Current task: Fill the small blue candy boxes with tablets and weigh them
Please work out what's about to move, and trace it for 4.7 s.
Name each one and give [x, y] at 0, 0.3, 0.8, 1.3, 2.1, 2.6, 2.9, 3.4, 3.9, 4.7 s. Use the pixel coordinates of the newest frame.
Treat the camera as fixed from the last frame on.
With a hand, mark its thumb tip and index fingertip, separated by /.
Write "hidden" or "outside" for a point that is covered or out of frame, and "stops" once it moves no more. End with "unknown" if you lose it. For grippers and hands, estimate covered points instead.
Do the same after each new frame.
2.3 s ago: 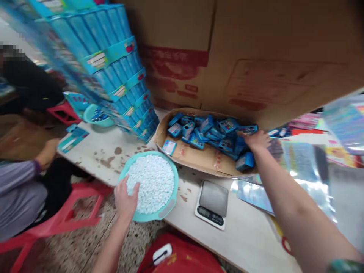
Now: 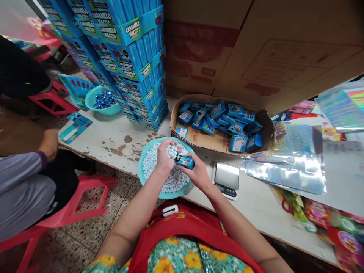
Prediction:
small blue candy box: [185, 162] [181, 160] [179, 156] [178, 154] [188, 154] [200, 167] [200, 180] [199, 168] [199, 161] [179, 160]
left hand: [170, 138]/[170, 145] [171, 137]/[170, 143] [171, 134]/[170, 137] [169, 133]/[169, 136] [159, 136]/[163, 135] [182, 159]/[178, 152] [177, 169]/[178, 167] [176, 153]/[176, 153] [165, 143]/[166, 144] [165, 136]/[167, 142]
right hand: [179, 166]/[183, 158] [176, 164]/[179, 157] [175, 159]/[177, 151] [174, 157]/[176, 149] [183, 159]/[188, 150] [196, 167]/[201, 161] [198, 180]/[200, 175] [196, 168]/[200, 161] [194, 163]/[198, 157] [173, 162]/[177, 155]

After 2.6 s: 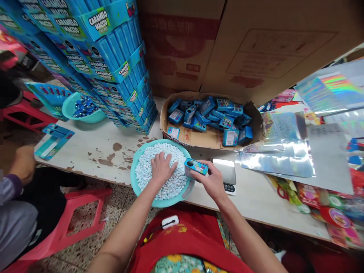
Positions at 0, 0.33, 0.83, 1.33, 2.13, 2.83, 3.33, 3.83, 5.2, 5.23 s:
small blue candy box: [196, 168] [198, 182] [195, 169] [194, 162] [172, 164] [171, 158] [172, 155] [172, 156] [191, 154] [191, 155]
left hand: [176, 161]/[171, 155] [172, 172]/[174, 170] [169, 156]/[170, 155] [155, 147]/[157, 148] [154, 141]/[157, 147] [156, 135]/[157, 141] [155, 134]/[159, 138] [159, 134]/[162, 138] [172, 152]/[170, 147] [174, 155]/[172, 149]
right hand: [191, 169]/[196, 161] [195, 183]/[197, 176] [191, 170]/[195, 162] [189, 165]/[193, 158] [167, 168]/[170, 159] [168, 162]/[169, 154] [169, 159]/[169, 151] [168, 161]/[170, 152] [190, 159]/[193, 150] [191, 159]/[194, 151]

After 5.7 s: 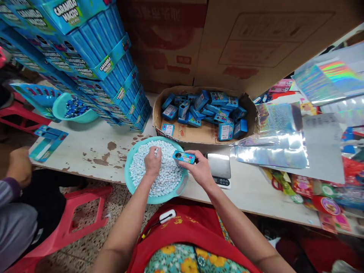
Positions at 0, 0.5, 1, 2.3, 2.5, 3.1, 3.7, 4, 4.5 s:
small blue candy box: [185, 159] [161, 162] [163, 158] [223, 162] [225, 162] stops
small blue candy box: [225, 131] [225, 131] [225, 131] [225, 131] [225, 131] [215, 119] [187, 190] [191, 178] [174, 164]
left hand: [160, 149]/[158, 150] [134, 141]/[137, 148] [145, 135]/[145, 141] [168, 146]/[166, 145] [211, 131]/[210, 129] [222, 120]/[218, 120] [164, 157]/[159, 149] [167, 159]/[161, 155] [151, 150]/[151, 152]
right hand: [180, 163]/[184, 154] [155, 166]/[156, 158] [156, 163]/[158, 154] [227, 161]/[233, 158] [233, 164]/[243, 157] [265, 164]/[271, 160] [188, 191]/[192, 183] [186, 178]/[191, 172] [164, 170]/[171, 161]

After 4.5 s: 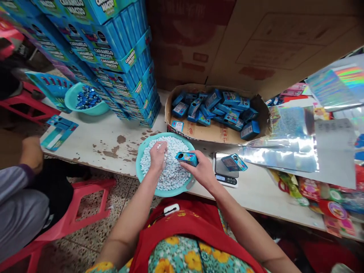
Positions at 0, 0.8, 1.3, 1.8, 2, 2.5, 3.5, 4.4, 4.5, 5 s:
small blue candy box: [187, 159] [169, 157] [174, 153] [179, 153] [175, 149] [180, 150] [194, 157] [178, 154] stops
left hand: [167, 143]/[167, 145] [148, 131]/[151, 141] [155, 129]/[158, 136] [169, 132]/[170, 136] [168, 129]/[168, 133] [164, 129]/[167, 130] [172, 145]/[171, 148] [164, 133]/[165, 141] [164, 132]/[165, 140] [166, 129]/[167, 135]
right hand: [181, 163]/[187, 155] [164, 162]/[166, 153] [170, 160]/[172, 151] [178, 159]/[181, 150] [175, 154]/[176, 145] [178, 156]/[182, 147] [194, 162]/[196, 154] [174, 160]/[177, 151] [175, 159]/[177, 149] [177, 156]/[178, 147]

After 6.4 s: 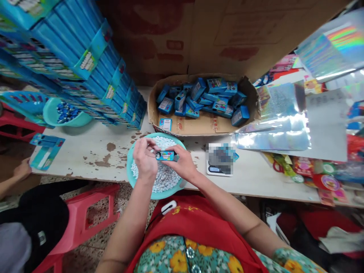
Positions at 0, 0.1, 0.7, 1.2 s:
small blue candy box: [166, 156] [171, 157] [263, 167] [269, 168]
left hand: [144, 139]/[149, 142] [142, 138]/[147, 141] [171, 151]/[168, 149] [168, 154]/[165, 152]
right hand: [162, 161]/[164, 151] [170, 164]/[174, 154] [262, 169]/[271, 168] [236, 164]/[251, 155]

